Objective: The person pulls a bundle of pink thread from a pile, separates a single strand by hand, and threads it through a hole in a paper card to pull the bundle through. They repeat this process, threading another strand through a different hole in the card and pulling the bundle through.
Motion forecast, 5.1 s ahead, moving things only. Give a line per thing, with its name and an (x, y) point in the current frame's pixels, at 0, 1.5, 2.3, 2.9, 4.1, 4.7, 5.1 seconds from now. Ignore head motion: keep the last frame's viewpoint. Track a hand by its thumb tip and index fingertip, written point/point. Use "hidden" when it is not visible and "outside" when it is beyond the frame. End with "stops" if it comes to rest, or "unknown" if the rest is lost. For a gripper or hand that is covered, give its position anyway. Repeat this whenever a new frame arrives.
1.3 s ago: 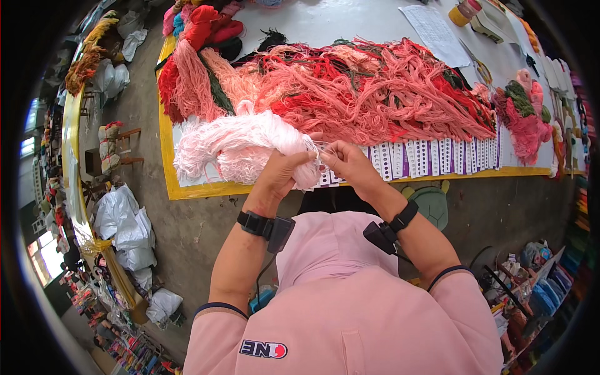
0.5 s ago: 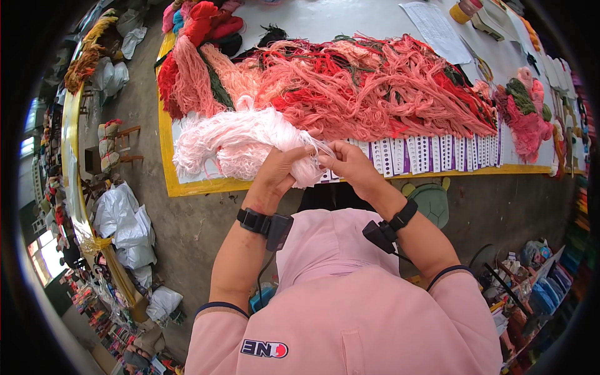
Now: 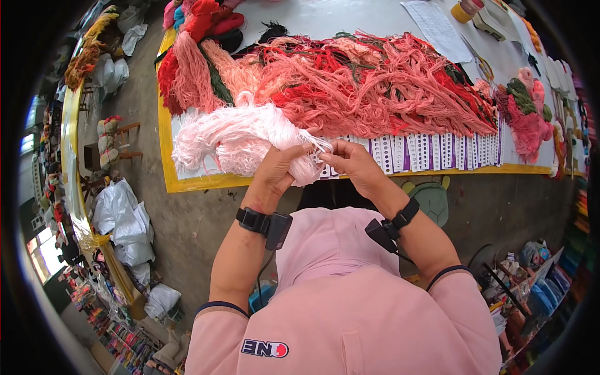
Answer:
left hand: (311, 146)/(317, 131) (312, 146)/(319, 132) (300, 135)/(317, 129) (301, 137)/(317, 131) (307, 147)/(316, 132) (315, 153)/(317, 134) (318, 153)/(316, 141)

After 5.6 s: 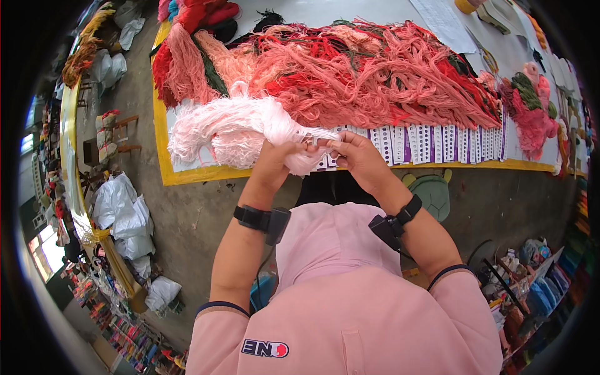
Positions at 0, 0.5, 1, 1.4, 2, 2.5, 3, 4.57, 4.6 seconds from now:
large pale pink thread bundle: (240, 120) (214, 125) (213, 114) (244, 125) (242, 121) (238, 122) stops
thin pale pink thread strand: (321, 133) (361, 101) (415, 117) (402, 121) (404, 121) (401, 123) (399, 124) (319, 138) (318, 138)
left hand: (301, 144)/(305, 138) (143, 135)/(144, 128) (275, 118)/(276, 120) (327, 139)/(321, 140) (325, 140)/(325, 139) (314, 138)/(311, 138) (310, 132)/(313, 129) (306, 146)/(303, 136) (304, 146)/(301, 136)
right hand: (334, 145)/(331, 149) (432, 102)/(432, 104) (362, 129)/(361, 134) (340, 124)/(336, 127) (333, 133)/(336, 131) (336, 133)/(337, 130) (335, 137)/(337, 129) (327, 136)/(330, 132) (327, 136)/(329, 131)

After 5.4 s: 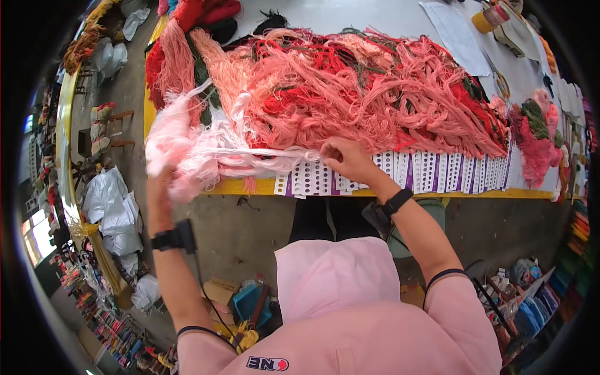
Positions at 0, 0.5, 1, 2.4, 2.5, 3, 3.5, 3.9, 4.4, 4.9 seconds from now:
large pale pink thread bundle: (183, 145) (232, 146) (232, 146) (238, 140) (235, 139) (217, 143) (205, 144) (206, 136) (216, 131) (216, 133)
thin pale pink thread strand: (267, 153) (315, 157) (319, 155) hidden hidden hidden hidden hidden hidden hidden
left hand: (172, 165)/(174, 166) (312, 157)/(314, 152) (313, 162)/(312, 157) (308, 147)/(327, 141) (300, 146)/(323, 142) (289, 139)/(322, 140) (292, 164)/(301, 130) (295, 156)/(308, 124) (306, 149)/(315, 123) (307, 156)/(317, 122)
right hand: (328, 161)/(325, 155) (330, 159)/(327, 151) (331, 160)/(332, 152) (325, 177)/(322, 177) (330, 171)/(326, 170) (315, 167)/(314, 167) (313, 159)/(308, 163) (324, 146)/(318, 152) (315, 162)/(313, 157) (322, 165)/(322, 165)

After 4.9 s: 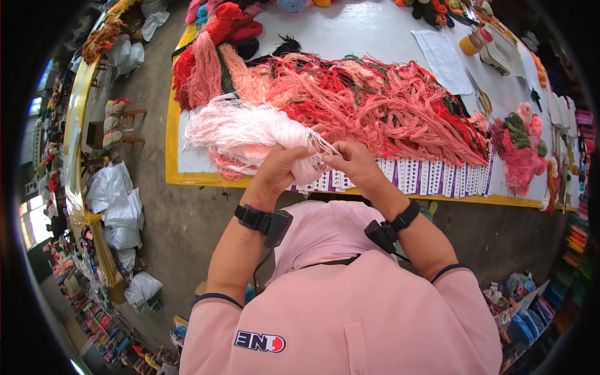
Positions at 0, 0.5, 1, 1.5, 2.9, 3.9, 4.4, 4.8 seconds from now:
left hand: (313, 150)/(321, 128) (313, 157)/(318, 130) (312, 164)/(317, 133) (317, 162)/(320, 142) (300, 143)/(316, 131) (313, 162)/(315, 137) (310, 163)/(314, 140) (314, 163)/(318, 149)
right hand: (323, 159)/(323, 160) (323, 162)/(323, 164) (323, 165)/(323, 166) (319, 154)/(319, 155) (315, 168)/(312, 168) (322, 166)/(319, 167) stops

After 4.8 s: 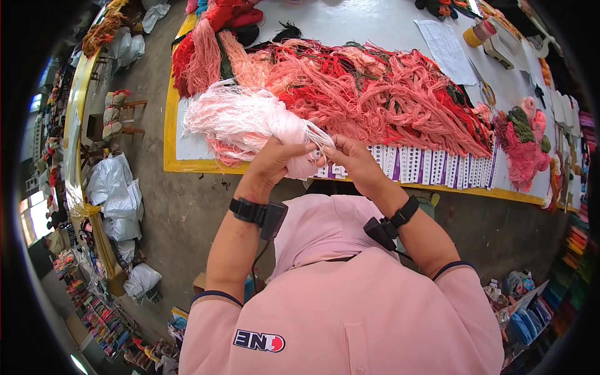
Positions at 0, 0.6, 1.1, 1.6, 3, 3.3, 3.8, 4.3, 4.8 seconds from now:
large pale pink thread bundle: (244, 116) (245, 116) (239, 121) (209, 119) (256, 117) (256, 117) (259, 114) (265, 121) (242, 119)
thin pale pink thread strand: (321, 134) (320, 140) (321, 129) (416, 125) (407, 143) (406, 143) (404, 144) (405, 144) (302, 136)
left hand: (312, 146)/(317, 132) (317, 143)/(319, 128) (200, 108)/(204, 102) (103, 115)/(106, 118) (322, 145)/(318, 143) (323, 145)/(322, 144) (323, 142)/(322, 141) (334, 164)/(342, 151) (218, 119)/(221, 122)
right hand: (326, 148)/(318, 150) (315, 158)/(312, 158) (365, 144)/(362, 150) (525, 148)/(525, 143) (343, 142)/(345, 139) (341, 144)/(345, 140) (341, 147)/(344, 140) (343, 140)/(344, 137) (346, 145)/(348, 143)

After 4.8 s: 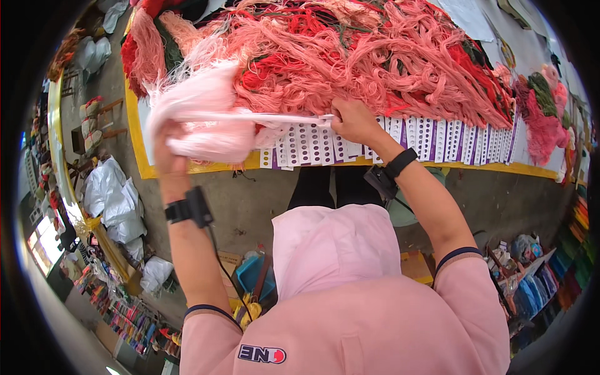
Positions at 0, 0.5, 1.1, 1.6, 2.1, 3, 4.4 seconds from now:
large pale pink thread bundle: (199, 112) (216, 116) (211, 112) (167, 108) (218, 111) (207, 124) (204, 126)
thin pale pink thread strand: (277, 118) (312, 121) (298, 117) (270, 122) hidden hidden hidden
left hand: (170, 121)/(175, 123) (303, 123)/(306, 115) (279, 115)/(281, 116) (123, 81)/(133, 68) (288, 113)/(306, 102) (292, 135)/(298, 102) (288, 137)/(294, 102)
right hand: (336, 120)/(339, 116) (327, 125)/(326, 117) (328, 122)/(330, 110) (344, 90)/(332, 76) (318, 133)/(319, 134) (317, 144)/(315, 147) (303, 152)/(298, 147)

